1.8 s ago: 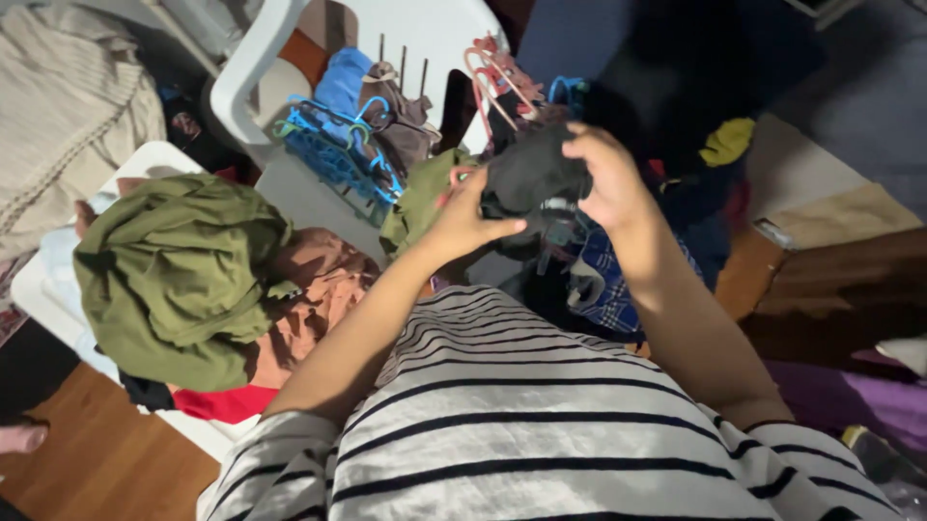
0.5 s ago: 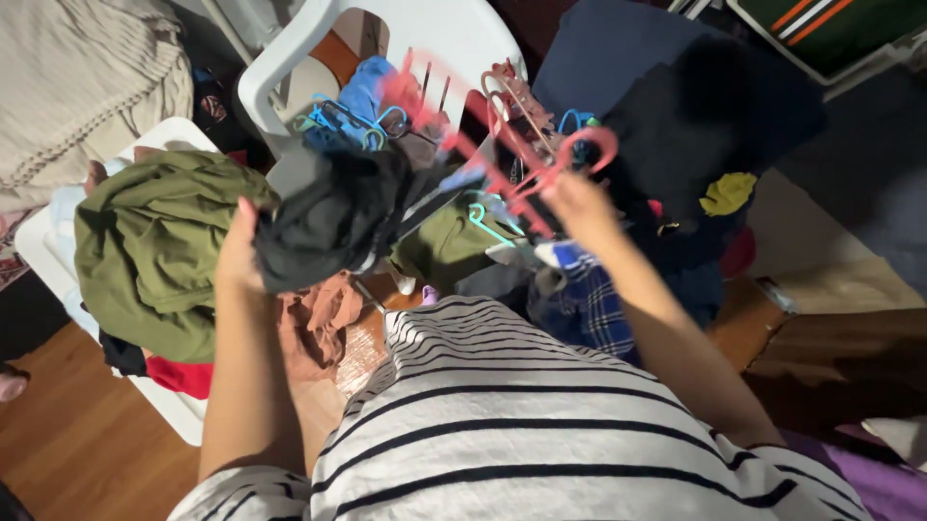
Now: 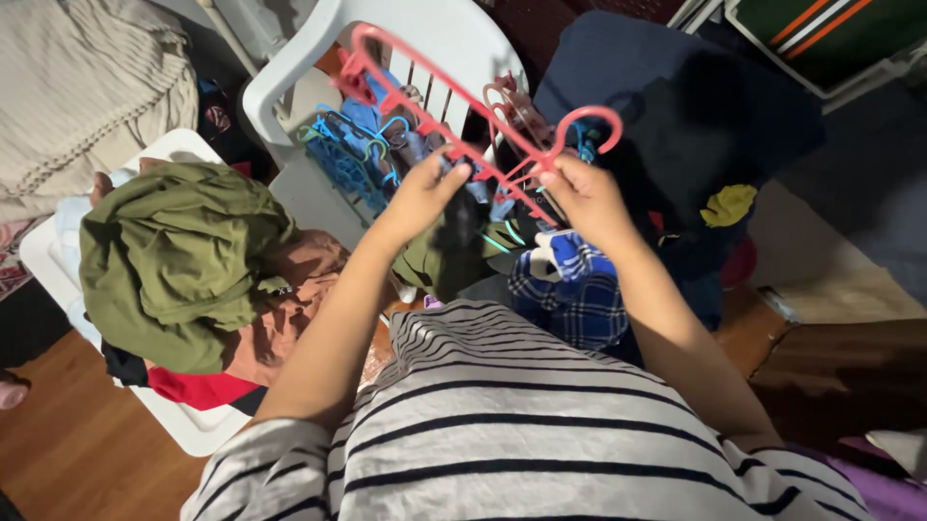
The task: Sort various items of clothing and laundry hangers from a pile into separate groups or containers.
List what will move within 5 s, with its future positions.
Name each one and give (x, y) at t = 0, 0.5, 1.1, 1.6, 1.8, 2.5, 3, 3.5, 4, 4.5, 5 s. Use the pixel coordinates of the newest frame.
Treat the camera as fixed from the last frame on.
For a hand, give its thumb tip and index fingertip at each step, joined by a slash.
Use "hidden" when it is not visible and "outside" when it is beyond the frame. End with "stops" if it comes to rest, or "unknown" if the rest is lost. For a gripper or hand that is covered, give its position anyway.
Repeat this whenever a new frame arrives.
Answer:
coral red clip hanger with blue pegs: (471, 123) (563, 137) (615, 96) (583, 102) (605, 129) (548, 157) (530, 161) (490, 104) (487, 141) (451, 108) (414, 83)
blue plaid shorts: (569, 294) (564, 290) (564, 275) (576, 291) (558, 293) (508, 273) (477, 300) (515, 285) (517, 287) (460, 279) (354, 206)
left hand: (465, 170)/(463, 151) (520, 191)/(524, 168) (487, 239)/(475, 231) (555, 233)/(559, 222) (531, 241)/(547, 226) (488, 226)/(496, 215) (440, 275)/(445, 264) (513, 253)/(512, 227) (507, 238)/(493, 233) (449, 229)/(431, 222) (325, 188)/(312, 195)
right hand: (539, 180)/(534, 174) (517, 182)/(536, 164) (566, 126)/(572, 133) (525, 107)/(552, 83) (585, 58)/(607, 33) (520, 264)/(505, 253) (506, 239)/(508, 229) (541, 161)/(536, 135) (507, 230)/(511, 217) (448, 204)/(442, 199) (385, 117)/(386, 131)

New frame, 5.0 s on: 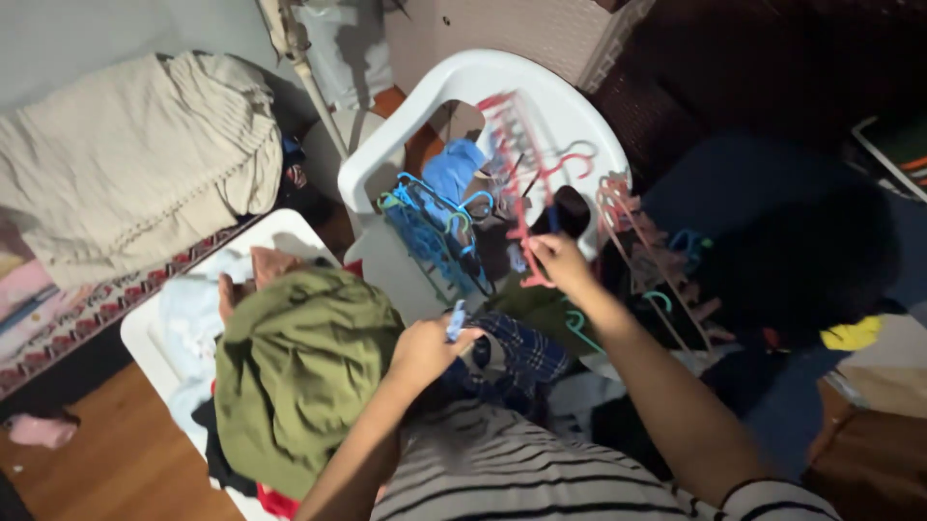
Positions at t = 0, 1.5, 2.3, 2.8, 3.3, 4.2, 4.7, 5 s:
coral red clip hanger with blue pegs: (524, 181) (465, 208) stops
blue plaid shorts: (510, 359) (479, 321) (459, 309) (288, 353) (350, 359) (302, 368) stops
mint green hanger: (616, 326) (616, 326) (616, 326) (616, 326) (616, 326) (643, 375) (695, 392) (642, 366)
left hand: (480, 336)/(458, 332) (445, 272)/(431, 268) (416, 256)/(418, 267) (68, 381)/(53, 361) (327, 352)/(286, 325) (617, 383)/(615, 343) (614, 412)/(611, 370) (591, 392)/(582, 390)
right hand: (527, 245)/(524, 256) (489, 242)/(501, 238) (467, 345)/(471, 268) (421, 404)/(395, 366) (548, 364)/(552, 338) (750, 425)/(726, 414) (841, 445)/(814, 438) (763, 411)/(744, 405)

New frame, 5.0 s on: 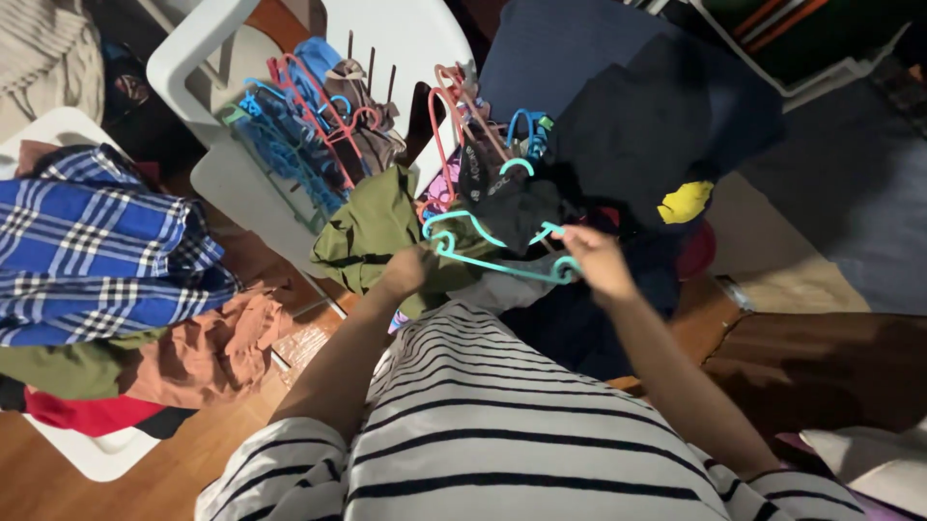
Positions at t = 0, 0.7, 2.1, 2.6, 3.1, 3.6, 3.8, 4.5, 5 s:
mint green hanger: (503, 242) (487, 258) (460, 233) (432, 221) (386, 203) (331, 155) (328, 137) (335, 149) (348, 144)
black underwear with lettering: (510, 200) (510, 200) (501, 181) (473, 187) (473, 187) (473, 187) (473, 187) (473, 187) (467, 206)
left hand: (436, 258)/(431, 258) (436, 261)/(430, 267) (380, 194)/(407, 194) (392, 192)/(409, 198) (332, 197)/(341, 197) (296, 133)/(304, 137) (301, 120)/(306, 123) (304, 128)/(288, 121) (450, 191)/(446, 177)
right hand: (565, 237)/(553, 237) (525, 253)/(528, 253) (487, 217)/(468, 227) (504, 192)/(526, 159) (484, 230)/(477, 234) (511, 250)/(531, 236) (505, 263)/(533, 255) (524, 316)/(518, 312) (515, 223)/(519, 203)

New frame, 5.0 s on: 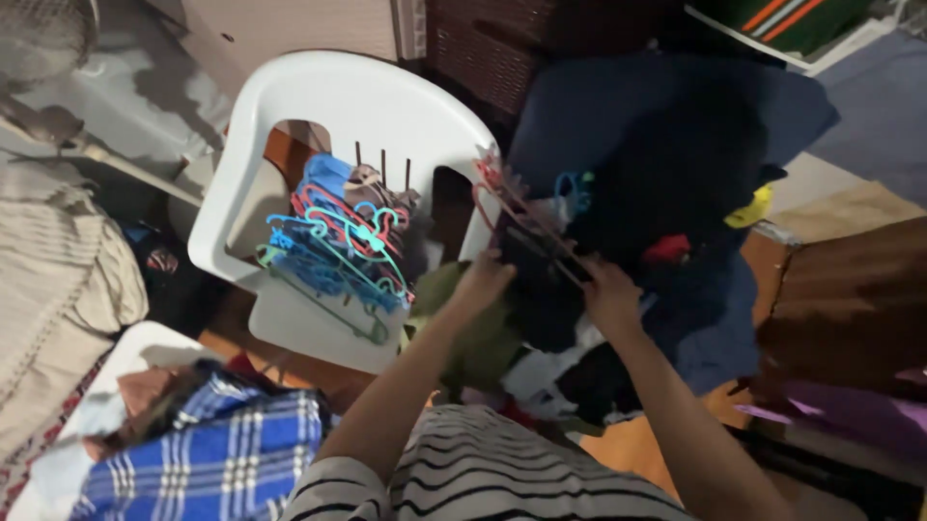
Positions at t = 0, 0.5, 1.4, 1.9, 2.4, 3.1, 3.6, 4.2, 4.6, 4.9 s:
black underwear with lettering: (543, 289) (587, 286) (654, 396) (635, 424) (595, 448) outside outside stops
dusty pink clip hanger: (539, 224) (567, 215) (608, 265) (589, 265) (612, 237) (609, 243) (620, 275) (610, 238) (597, 231) (619, 238)
navy blue garment: hidden hidden (724, 427) (724, 427) (724, 427) (724, 427) (724, 427) (676, 406) (693, 420) (702, 427)
left hand: (507, 265)/(496, 251) (526, 268)/(515, 264) (546, 260)/(521, 244) (557, 283)/(577, 285) (547, 297)/(560, 305) (271, 433)/(216, 434) (522, 346)/(496, 332) (592, 336)/(585, 321) (608, 345)/(594, 322) (615, 366)/(587, 326)
right hand: (589, 279)/(586, 259) (596, 273)/(592, 262) (674, 288)/(662, 300) (608, 289)/(601, 257) (591, 254)/(583, 250) (585, 233)/(578, 237) (599, 258)/(576, 274) (624, 284)/(613, 278) (591, 337)/(574, 327) (597, 314)/(577, 307)

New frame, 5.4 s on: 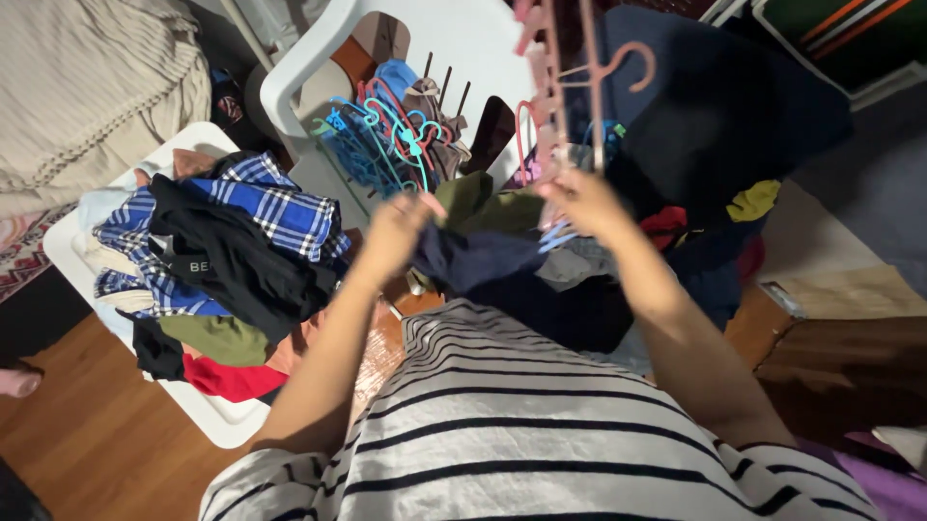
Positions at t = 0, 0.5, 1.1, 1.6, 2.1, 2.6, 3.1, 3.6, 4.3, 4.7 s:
dusty pink clip hanger: (568, 94) (562, 91) (555, 112) (444, 120) (385, 97) (380, 104) (395, 127) stops
navy blue garment: (485, 268) (476, 230) (446, 237) (115, 228) (170, 230) (144, 226) (153, 219) (197, 279) stops
light blue denim shorts: (582, 265) (582, 265) (582, 265) (582, 265) (582, 265) (582, 265) (582, 265) (634, 170) (793, 201) outside
left hand: (429, 201)/(436, 217) (477, 225)/(466, 185) (471, 234)/(454, 230) outside (245, 216)/(201, 182) (234, 221)/(189, 185) (231, 207)/(192, 171) (472, 206)/(468, 207) (574, 300)/(587, 233) (554, 194)/(554, 177)
right hand: (542, 190)/(541, 190) (535, 171)/(524, 175) (505, 201)/(510, 143) (473, 200)/(457, 158) (395, 148)/(385, 112) (391, 164)/(378, 130) (391, 174)/(388, 159) (593, 256)/(594, 243) (589, 271)/(590, 266) (616, 242)/(619, 197)

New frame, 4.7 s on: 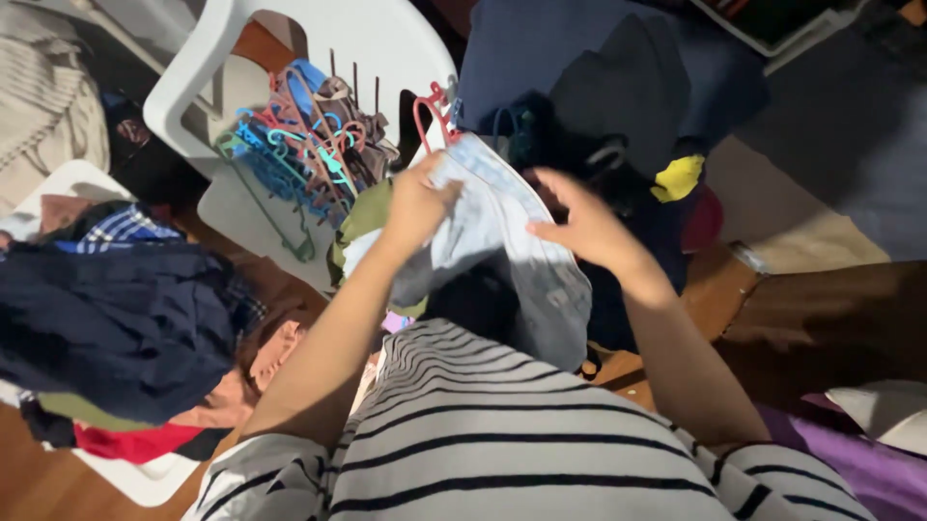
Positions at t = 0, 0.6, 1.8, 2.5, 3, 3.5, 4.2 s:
light blue denim shorts: (492, 239) (458, 223) (382, 193) (351, 173) (337, 213) (42, 213) (106, 288)
dark gray hanger: (594, 162) (594, 162) (594, 162) (496, 191) (479, 195) (454, 141) (280, 143)
left hand: (462, 186)/(460, 170) (441, 251)/(439, 176) (230, 141)/(293, 110) (164, 135)/(202, 101) (195, 170)/(194, 151) outside (113, 318)/(70, 326)
right hand: (524, 227)/(521, 182) (526, 244)/(525, 235) (501, 248)/(500, 229) (513, 245)/(538, 211) (519, 233)/(527, 213) (530, 216)/(531, 207) (449, 213)/(447, 207)

